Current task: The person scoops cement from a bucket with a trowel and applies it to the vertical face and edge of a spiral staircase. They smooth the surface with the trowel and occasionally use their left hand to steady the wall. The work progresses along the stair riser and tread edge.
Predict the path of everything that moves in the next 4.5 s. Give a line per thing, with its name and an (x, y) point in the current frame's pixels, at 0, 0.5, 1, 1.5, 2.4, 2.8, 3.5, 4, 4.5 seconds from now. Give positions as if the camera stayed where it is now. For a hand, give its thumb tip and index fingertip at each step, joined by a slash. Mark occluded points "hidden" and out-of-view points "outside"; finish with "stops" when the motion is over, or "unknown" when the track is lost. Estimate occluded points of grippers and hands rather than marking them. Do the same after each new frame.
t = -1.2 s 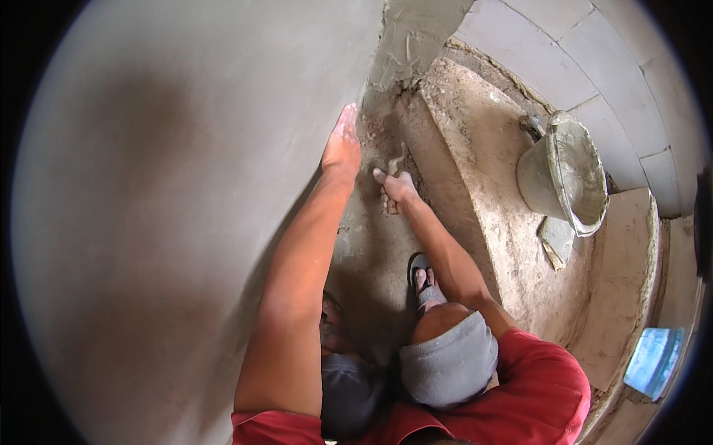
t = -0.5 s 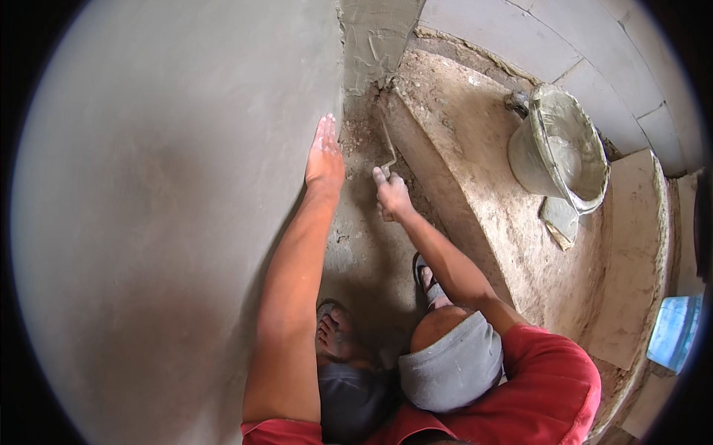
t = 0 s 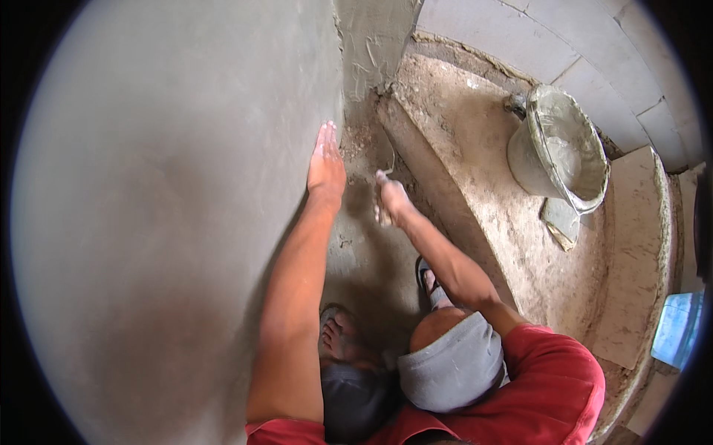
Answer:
metal trowel with wooden handle: (392, 159) (389, 153) (378, 160) (374, 159) (370, 191) (373, 210) (369, 183) (362, 192) (368, 245)
right hand: (378, 171)/(379, 187) (381, 171)/(390, 183) (376, 182)/(389, 200) (376, 177)/(389, 188) (376, 208)/(389, 216) (383, 225)/(388, 228) (372, 209)/(386, 213) (371, 219)/(381, 213) (383, 265)/(392, 258)

